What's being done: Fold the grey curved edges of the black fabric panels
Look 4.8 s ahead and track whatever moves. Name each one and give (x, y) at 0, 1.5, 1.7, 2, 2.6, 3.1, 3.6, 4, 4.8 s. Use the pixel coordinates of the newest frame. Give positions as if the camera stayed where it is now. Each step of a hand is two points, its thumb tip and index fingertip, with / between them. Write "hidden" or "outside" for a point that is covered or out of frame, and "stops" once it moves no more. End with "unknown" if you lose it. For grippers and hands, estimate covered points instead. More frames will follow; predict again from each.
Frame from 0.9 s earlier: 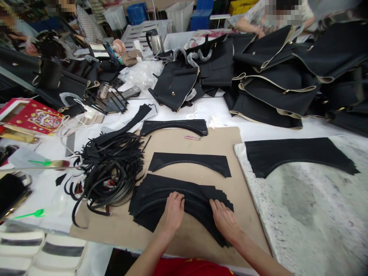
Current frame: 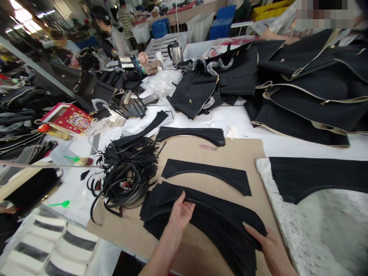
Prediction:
black curved fabric panel: (212, 207) (209, 173) (209, 172) stops
right hand: (246, 223)/(242, 224) (246, 183)/(247, 185) (244, 183)/(247, 186) (243, 183)/(246, 186) (247, 184)/(248, 187) (247, 183)/(248, 187) (247, 182)/(245, 180) (245, 203)/(239, 201) (256, 225)/(250, 229)

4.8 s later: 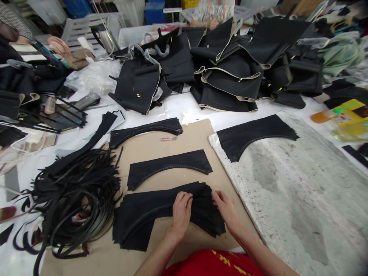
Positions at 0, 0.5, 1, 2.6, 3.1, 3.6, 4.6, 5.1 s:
black curved fabric panel: (170, 200) (167, 200) (167, 196) hidden (183, 197) (180, 168) (168, 164) (168, 165)
left hand: (190, 199)/(194, 197) (181, 191)/(184, 191) (187, 197)/(192, 195) unknown
right hand: (213, 191)/(211, 196) (206, 201)/(208, 194) (205, 177)/(200, 181) unknown

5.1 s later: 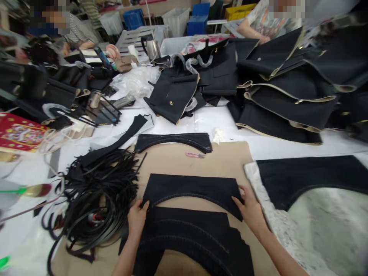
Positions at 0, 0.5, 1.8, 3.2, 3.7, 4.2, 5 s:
black curved fabric panel: hidden hidden (189, 224) (195, 191) (199, 191) (191, 191) (192, 190)
left hand: (150, 200)/(147, 204) (147, 202)/(146, 202) (186, 231)/(190, 232) unknown
right hand: (237, 197)/(239, 187) (234, 195)/(239, 187) (225, 231)/(225, 219) (236, 200)/(237, 196) (236, 202)/(239, 194) (241, 202)/(242, 193) (242, 212)/(239, 209)

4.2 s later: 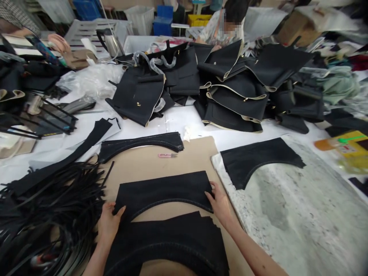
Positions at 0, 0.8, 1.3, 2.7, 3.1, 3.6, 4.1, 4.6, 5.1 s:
black curved fabric panel: hidden (163, 235) (163, 235) (178, 227) (170, 199) (171, 195) (166, 197) stops
left hand: (123, 206)/(115, 205) (153, 221)/(155, 213) (191, 253)/(195, 249) (107, 250)/(105, 242) (118, 220)/(115, 219) (117, 217)/(114, 222) (118, 217)/(116, 219) (116, 217)/(115, 220) (117, 217)/(111, 215)
right hand: (209, 192)/(210, 183) (210, 201)/(208, 198) (205, 256)/(203, 256) (223, 235)/(219, 230) (206, 201)/(207, 200) (206, 198)/(210, 199) (207, 197)/(210, 202) stops

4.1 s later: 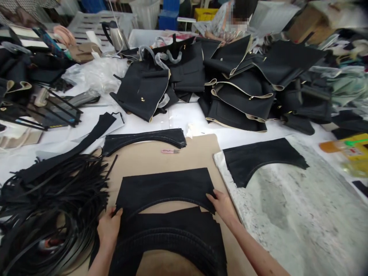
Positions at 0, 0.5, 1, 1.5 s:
left hand: (119, 209)/(117, 211) (118, 209)/(117, 211) (119, 208)/(113, 207) (126, 202)/(123, 197)
right hand: (207, 194)/(210, 199) (208, 195)/(213, 201) (208, 195)/(212, 200) (210, 192)/(214, 186)

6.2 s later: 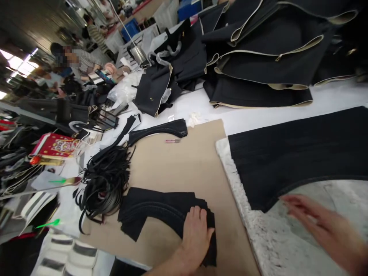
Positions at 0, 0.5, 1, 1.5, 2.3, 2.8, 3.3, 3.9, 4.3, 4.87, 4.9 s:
black curved fabric panel: (167, 199) (167, 199) (167, 199) (163, 197) (155, 191) (161, 167) (158, 169) stops
left hand: (210, 228)/(207, 214) (185, 232)/(188, 228) (182, 224)/(185, 226) (177, 210)/(180, 212) (131, 195)/(136, 201) (129, 175)/(130, 175) (136, 199)/(135, 192) (159, 223)/(169, 213) stops
right hand: (291, 210)/(285, 200) (202, 236)/(201, 238) (194, 232)/(192, 236) (185, 213)/(183, 209) (141, 196)/(149, 196) (184, 168)/(189, 169) (175, 218)/(176, 212) (176, 217)/(177, 217) stops

